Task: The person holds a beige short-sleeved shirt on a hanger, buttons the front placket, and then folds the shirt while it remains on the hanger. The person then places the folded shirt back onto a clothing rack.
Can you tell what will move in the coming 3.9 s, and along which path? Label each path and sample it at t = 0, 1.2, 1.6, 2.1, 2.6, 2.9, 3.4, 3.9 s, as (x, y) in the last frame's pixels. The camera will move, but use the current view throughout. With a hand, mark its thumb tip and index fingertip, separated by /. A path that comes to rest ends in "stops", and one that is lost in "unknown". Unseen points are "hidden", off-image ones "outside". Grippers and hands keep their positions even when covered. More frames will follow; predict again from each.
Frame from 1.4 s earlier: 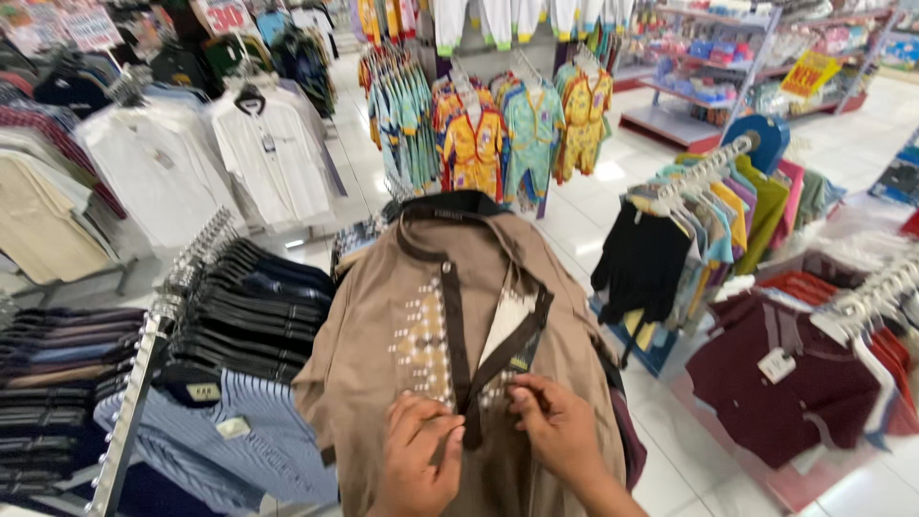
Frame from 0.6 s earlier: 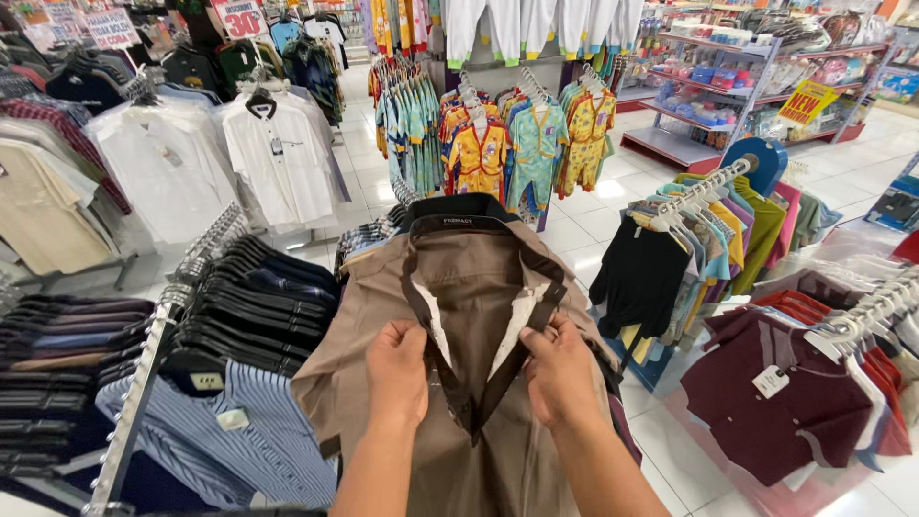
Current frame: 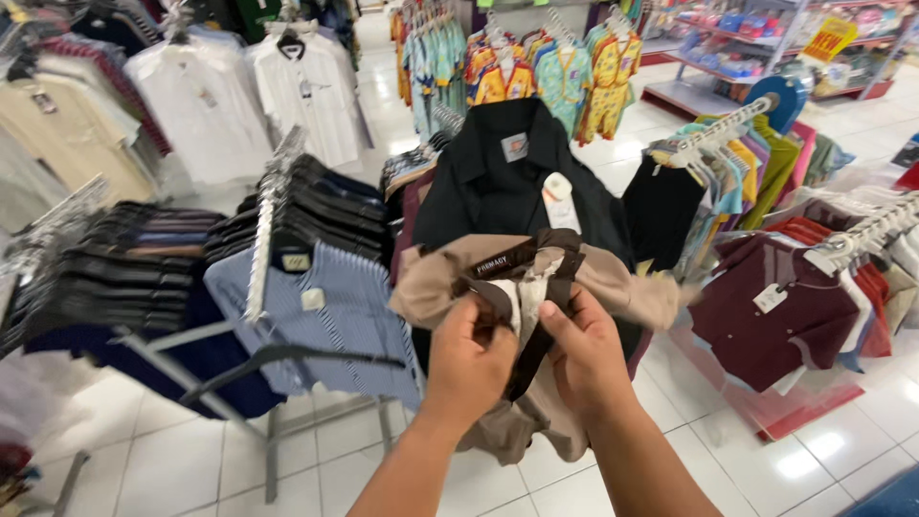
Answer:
beige short-sleeved shirt with brown collar: (524, 337) outside outside outside outside outside outside outside
left hand: (502, 325)/(509, 312) outside outside/(79, 505) outside outside outside outside outside
right hand: (534, 299)/(540, 288) (316, 500)/(326, 504) outside (131, 514)/(132, 502) outside outside (143, 464)/(160, 438) (225, 419)/(238, 424)

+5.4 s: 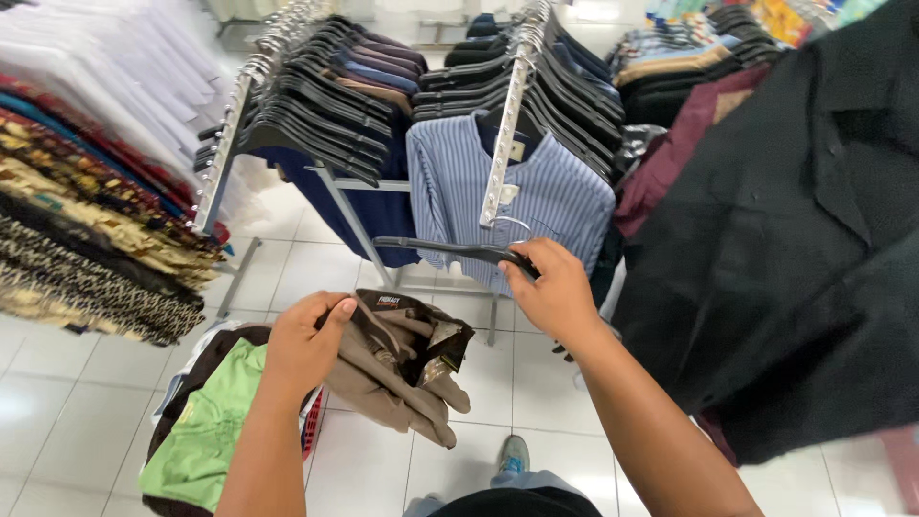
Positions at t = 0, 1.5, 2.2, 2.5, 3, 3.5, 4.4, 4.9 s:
beige short-sleeved shirt with brown collar: (399, 362) (352, 445) (450, 472) (460, 472) (452, 465) (468, 445) (446, 414) (433, 399)
black plastic hanger: (495, 256) (465, 373) (501, 375) (508, 371) (483, 369) (414, 342) (394, 313) (385, 284)
left hand: (352, 300)/(354, 306) (398, 370)/(401, 363) (441, 408)/(441, 370) (478, 406)/(473, 373) (512, 408)/(460, 383) (440, 360)/(403, 349) (418, 346)/(377, 330) (399, 310)/(369, 302)
right hand: (506, 265)/(510, 252) (466, 390)/(475, 388) (503, 398)/(510, 386) (515, 389)/(519, 372) (530, 404)/(515, 390) (530, 397)/(519, 384) (509, 376)/(520, 358) (525, 346)/(530, 333)

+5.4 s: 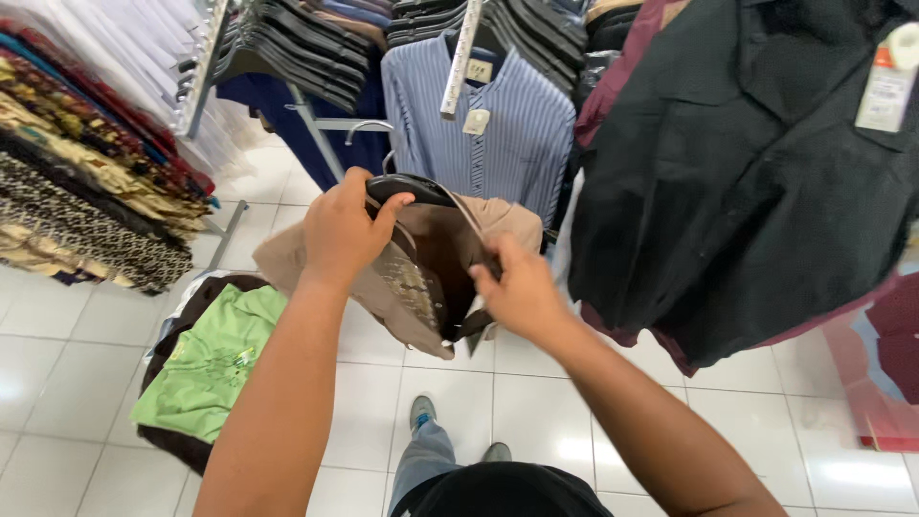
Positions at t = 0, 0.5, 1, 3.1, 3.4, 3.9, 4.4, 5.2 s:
beige short-sleeved shirt with brown collar: (416, 273) (466, 279) (470, 284) (463, 222) (432, 283) (436, 321) (411, 303) (401, 301)
black plastic hanger: (399, 188) (421, 200) (482, 217) (468, 173) stops
left hand: (404, 196)/(372, 193) (435, 207)/(388, 212) (447, 230)/(449, 217) (316, 486)/(315, 486) (361, 412)/(370, 403) (430, 422)/(426, 409) (419, 428)/(402, 409) (399, 404)/(404, 382)
right hand: (473, 272)/(486, 251) (541, 234)/(552, 195) (515, 238)/(521, 229) (457, 289)/(449, 296) (446, 377)/(436, 376) (454, 428)/(451, 415) (429, 405)/(413, 398) (414, 389)/(418, 391)

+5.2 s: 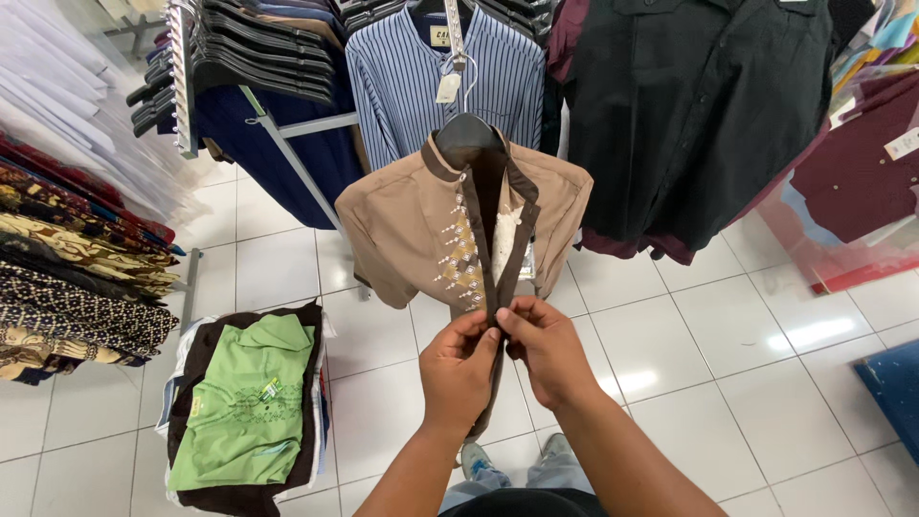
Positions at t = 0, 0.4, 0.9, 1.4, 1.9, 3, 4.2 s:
beige short-sleeved shirt with brown collar: (464, 241) (478, 234) (501, 225) (527, 219) (558, 217) (555, 218) (546, 220)
left hand: (493, 330)/(488, 313) (509, 315)/(513, 313) (535, 307)/(539, 307) (579, 286)/(577, 288) (607, 259)/(608, 265) (590, 262)/(591, 263) (572, 264)/(585, 265)
right hand: (501, 314)/(505, 315) (526, 307)/(523, 316) (553, 308)/(551, 305) (585, 294)/(585, 290) (617, 269)/(613, 259) (601, 267)/(604, 255) (594, 260)/(593, 252)

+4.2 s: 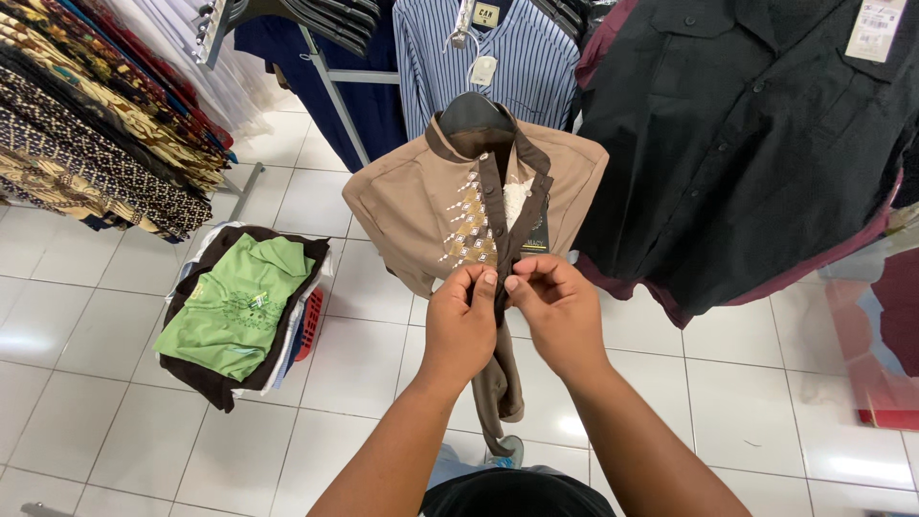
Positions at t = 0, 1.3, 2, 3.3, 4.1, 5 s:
beige short-sleeved shirt with brown collar: (474, 223) (449, 202) (414, 201) (433, 206) (453, 198) (476, 203)
left hand: (482, 274)/(499, 280) (455, 232)/(457, 235) (422, 223)/(430, 230) (446, 236)/(451, 248) (466, 226)/(477, 235) (498, 242)/(500, 238)
right hand: (510, 278)/(514, 270) (484, 241)/(491, 244) (441, 244)/(447, 242) (458, 252)/(462, 251) (473, 242)/(476, 241) (512, 244)/(513, 240)

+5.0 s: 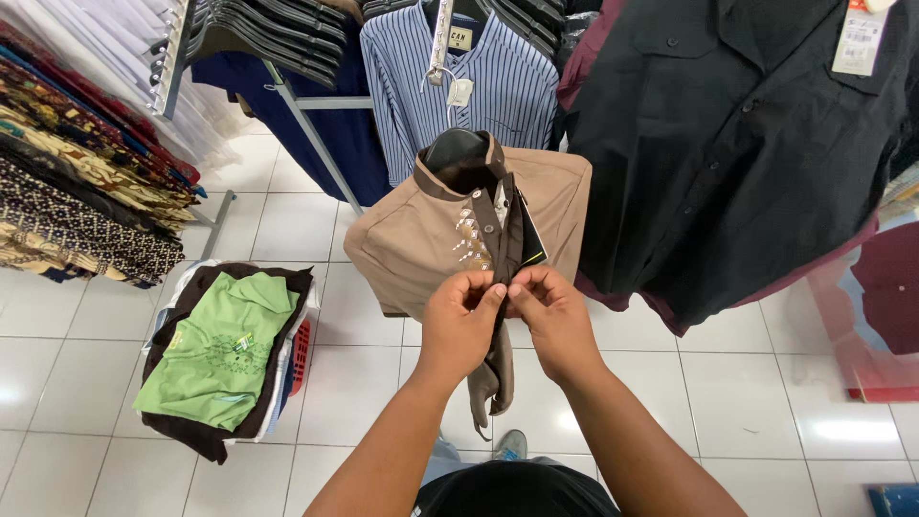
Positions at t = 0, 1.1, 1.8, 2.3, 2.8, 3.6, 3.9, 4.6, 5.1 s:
beige short-sleeved shirt with brown collar: (470, 247) (455, 239) (429, 229) (416, 227) (417, 224) (412, 216) stops
left hand: (497, 287)/(498, 282) (460, 258)/(462, 262) (435, 228)/(439, 249) (435, 234)/(438, 243) (434, 227)/(437, 235) (417, 207)/(421, 229) (428, 217)/(422, 234) (421, 214)/(426, 232) (422, 237)/(418, 241)
right hand: (511, 286)/(511, 282) (488, 259)/(495, 258) (461, 244)/(466, 244) (459, 254)/(465, 247) (446, 247)/(458, 239) (432, 232)/(439, 226) (429, 226)/(436, 222) (431, 226)/(436, 224) (472, 221)/(482, 222)

